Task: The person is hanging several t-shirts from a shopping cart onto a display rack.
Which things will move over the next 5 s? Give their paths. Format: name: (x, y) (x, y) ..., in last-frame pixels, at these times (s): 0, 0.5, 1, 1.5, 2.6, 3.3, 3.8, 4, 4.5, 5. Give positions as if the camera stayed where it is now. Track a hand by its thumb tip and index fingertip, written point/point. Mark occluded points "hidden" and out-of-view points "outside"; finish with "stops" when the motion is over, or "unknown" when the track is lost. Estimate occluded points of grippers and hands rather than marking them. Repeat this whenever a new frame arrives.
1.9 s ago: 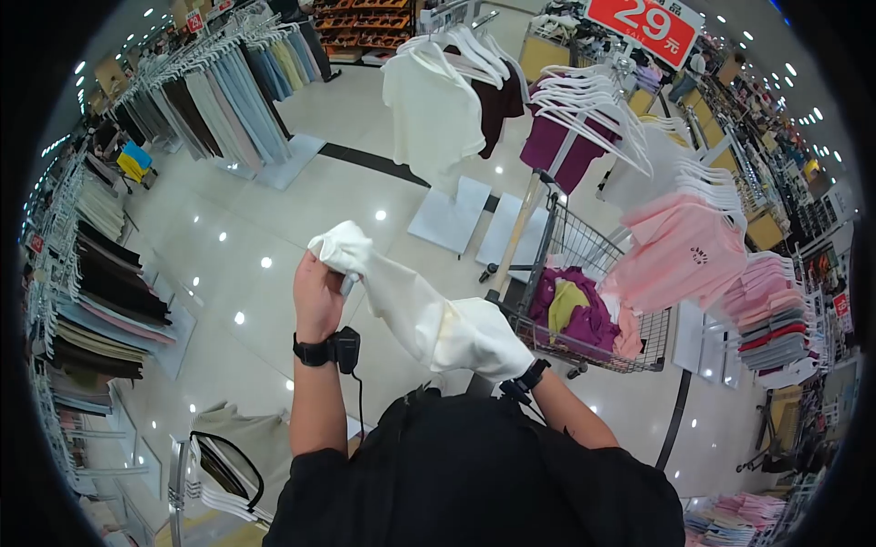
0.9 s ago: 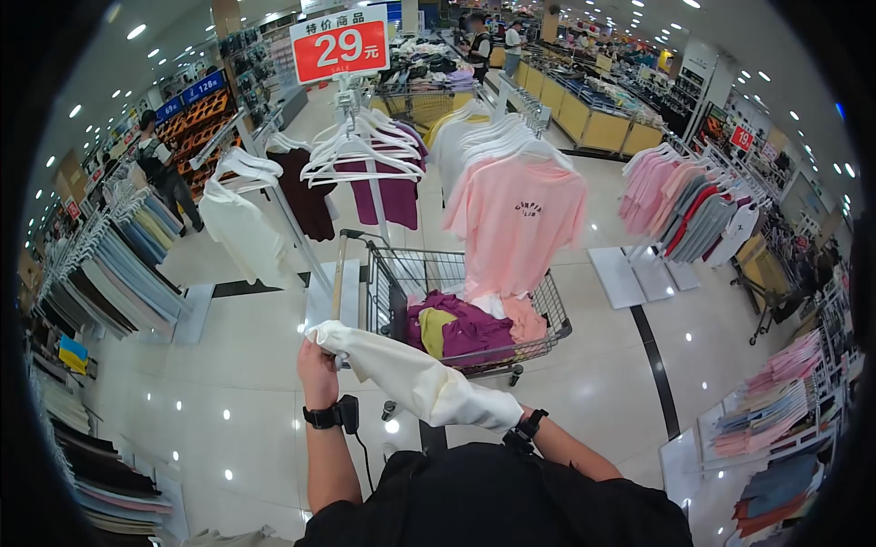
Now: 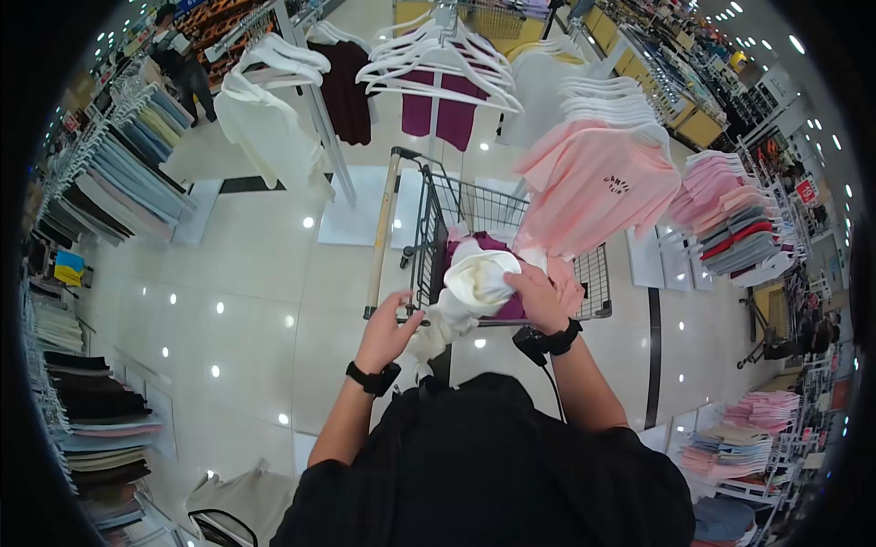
white t-shirt: (468, 294) (447, 293) (308, 296) (214, 312) (247, 113) (247, 106) (280, 149) (269, 172) (277, 191) (279, 207)
white plastic hanger: hidden hidden hidden hidden (267, 57) (265, 58) (336, 107) (289, 203) (293, 190) (292, 205)
left hand: (421, 316)/(408, 296) (432, 277)/(435, 269) (236, 309)/(230, 295) (186, 338)/(183, 328) (222, 146)/(225, 142) (222, 134)/(225, 132) (249, 155)/(252, 151) (248, 144)/(253, 143) (251, 146)/(257, 148) (232, 180)/(237, 186)
right hand: (501, 277)/(488, 264) (449, 274)/(453, 270) (376, 299)/(364, 298) (252, 280)/(243, 279) (271, 81)/(270, 72) (280, 77)/(280, 72) (324, 140)/(326, 141) (312, 197)/(315, 199) (336, 216)/(335, 220) (349, 221)/(348, 221)

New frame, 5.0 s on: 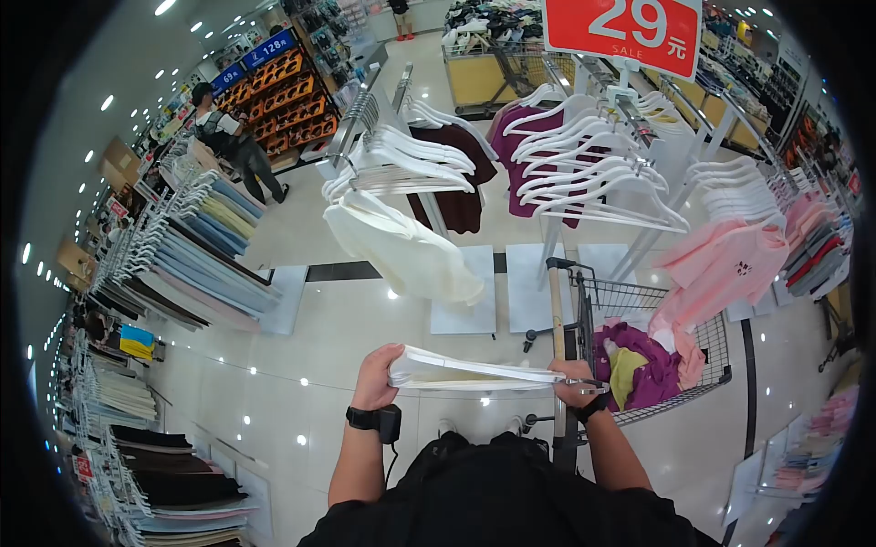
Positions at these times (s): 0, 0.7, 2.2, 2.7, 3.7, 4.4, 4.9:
white t-shirt: (475, 373) (429, 434) (453, 444) (515, 404) (517, 370) (362, 367) (344, 356)
white plastic hanger: (493, 371) (433, 422) (462, 407) (523, 382) (496, 361) (346, 370) (331, 342)
left hand: (403, 346)/(411, 351) (365, 403)/(367, 403) (395, 441)/(389, 450) (463, 409)/(445, 416) (435, 376)/(416, 381) (302, 360)/(296, 361) (298, 328)/(287, 335)
right hand: (553, 377)/(552, 376) (507, 429)/(507, 426) (528, 412)/(513, 408) (561, 371)/(544, 369) (592, 339)/(569, 338) (442, 351)/(443, 345) (408, 370)/(409, 349)

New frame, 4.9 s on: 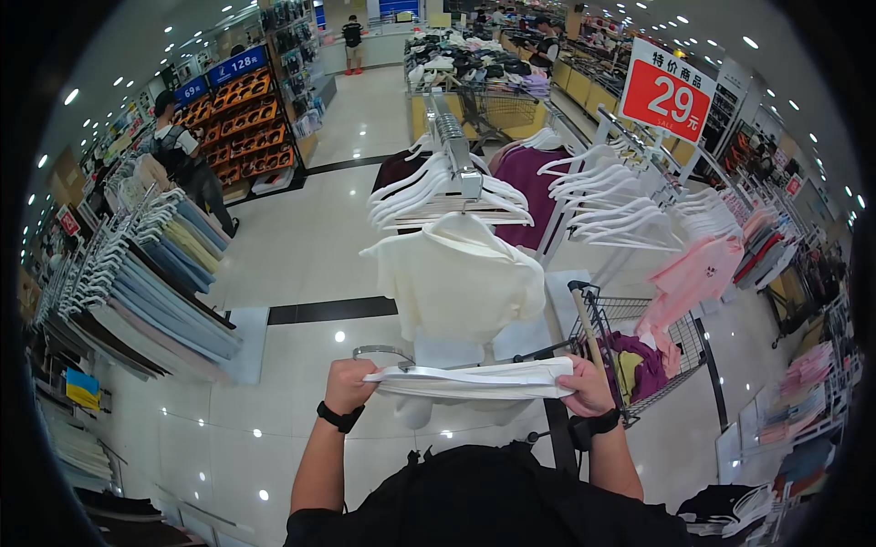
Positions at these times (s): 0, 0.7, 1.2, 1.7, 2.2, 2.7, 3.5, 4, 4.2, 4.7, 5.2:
white t-shirt: (472, 387) (455, 404) (458, 388) (457, 365) (514, 331) (490, 295) (467, 285) (479, 287) stops
white plastic hanger: (452, 376) (464, 389) (482, 369) (497, 364) (545, 299) (503, 256) (466, 245) (464, 236) stops
left hand: (386, 370)/(369, 380) (426, 396)/(408, 399) (403, 366)/(394, 363) (384, 341)/(387, 333) (481, 335)/(475, 327) (444, 289)/(435, 280) (413, 258)/(409, 248) (419, 254)/(418, 263) (484, 287)/(474, 294) (579, 325)/(572, 329) (578, 344)/(571, 349)
right hand: (557, 379)/(549, 362) (498, 387)/(510, 384) (502, 381)/(508, 381) (527, 377)/(529, 372) (560, 313)/(559, 306) (555, 273)/(556, 264) (534, 279)/(534, 277) (578, 318)/(579, 323) (618, 336)/(617, 340) (646, 366)/(651, 367) (638, 366)/(635, 367)

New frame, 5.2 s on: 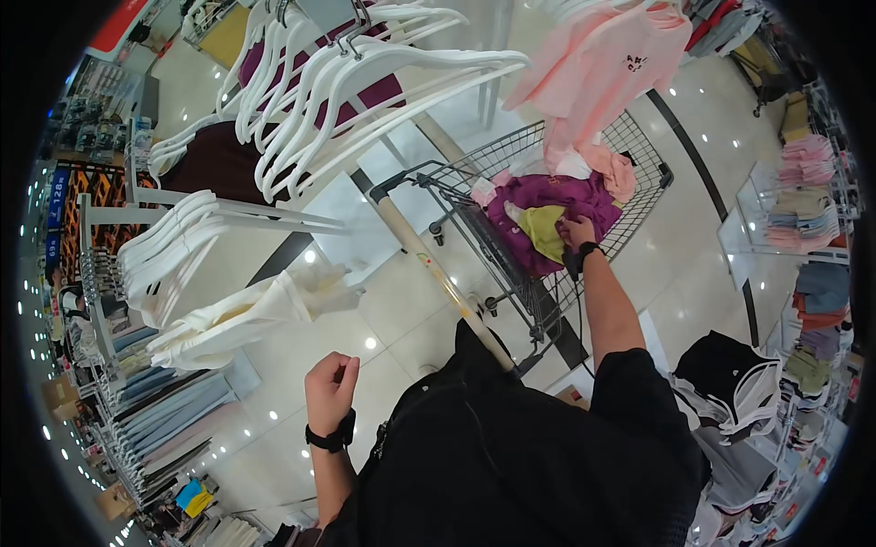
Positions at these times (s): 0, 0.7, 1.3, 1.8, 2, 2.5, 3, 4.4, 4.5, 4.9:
purple t-shirt: (568, 201) (568, 201) (568, 201) (568, 201) (568, 201) (574, 207) (586, 304) (314, 491) (310, 489) (320, 491)
left hand: (356, 361)/(350, 372) (339, 446)/(337, 449) (364, 448)/(362, 449) (451, 411)/(447, 415) (463, 402)/(459, 406) (489, 403)/(484, 407) (537, 376)/(515, 348) (294, 519)/(293, 517) (299, 516)/(295, 514) (335, 514)/(311, 503)
right hand: (560, 222)/(559, 219) (547, 241)/(546, 243) (588, 259)/(587, 253) (558, 240)/(561, 232) (550, 241)/(544, 237) (583, 212)/(581, 207) (562, 397)/(556, 400) (308, 484)/(299, 484) (304, 480)/(298, 479) (330, 513)/(323, 518)

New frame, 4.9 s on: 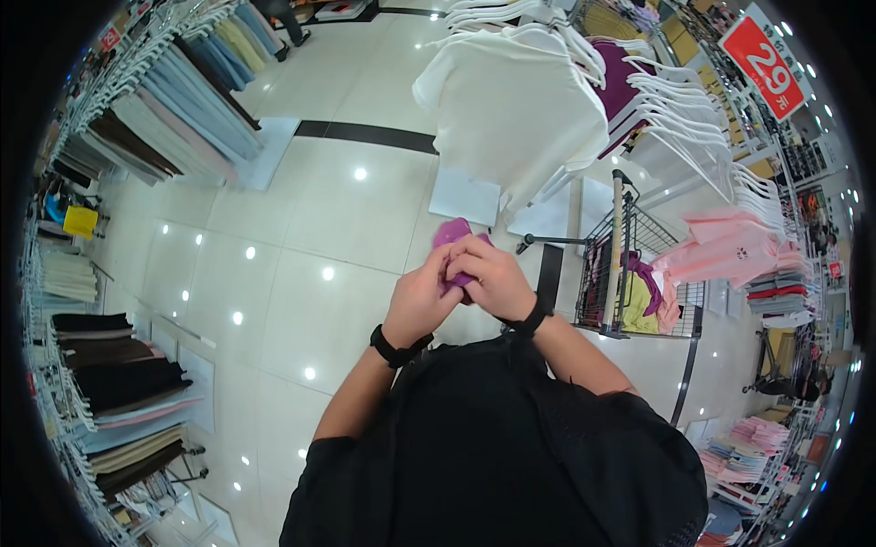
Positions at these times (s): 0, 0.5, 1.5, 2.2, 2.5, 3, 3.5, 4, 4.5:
purple t-shirt: (457, 253) (473, 282) (506, 184) (519, 157) (544, 169) (546, 163) (583, 140) (577, 120) (577, 112)
white plastic hanger: hidden hidden hidden hidden hidden hidden hidden (567, 32) (588, 38)
left hand: (458, 286)/(455, 247) (396, 246)/(401, 232) (465, 149)/(476, 139) (520, 114)/(521, 107) (563, 130)/(566, 127) (515, 134)/(516, 126) (543, 118)/(550, 118) (558, 103)/(567, 100) (542, 88)/(545, 82)
right hand: (466, 276)/(456, 271) (542, 244)/(552, 237) (591, 178)/(589, 171) (552, 148)/(551, 150) (550, 147)/(557, 145) (602, 159)/(598, 149) (635, 121)/(637, 110) (592, 66)/(588, 53) (611, 74)/(608, 60)

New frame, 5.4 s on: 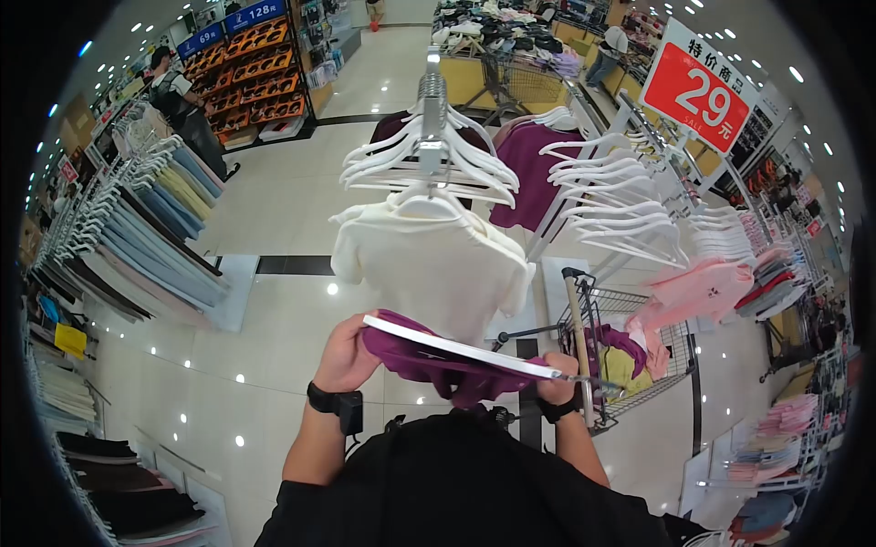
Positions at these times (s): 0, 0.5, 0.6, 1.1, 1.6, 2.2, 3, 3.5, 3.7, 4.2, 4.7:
purple t-shirt: (445, 366) (383, 419) (372, 424) (393, 437) (492, 479) (587, 516) (553, 488) (466, 478) (427, 439) (427, 305) (461, 245)
white plastic hanger: (472, 351) (425, 404) (417, 423) (431, 440) (522, 488) (613, 493) (561, 466) (474, 452) (432, 391) (433, 257) (444, 218)
left hand: (369, 311)/(392, 319) (310, 367)/(337, 369) (302, 372)/(324, 378) (311, 393)/(339, 400) (464, 443)/(465, 441) (560, 513)/(560, 507) (525, 493)/(512, 481) (435, 452)/(436, 439) (385, 402)/(383, 389) (395, 262)/(397, 240) (411, 225)/(407, 209)
right hand: (531, 364)/(547, 373) (477, 428)/(492, 436) (480, 434)/(498, 444) (504, 450)/(521, 460) (571, 499)/(586, 503) (626, 505)/(630, 506) (626, 468)/(624, 482) (523, 466)/(537, 450) (504, 428)/(512, 417) (498, 297)/(499, 286) (510, 243)/(509, 232)

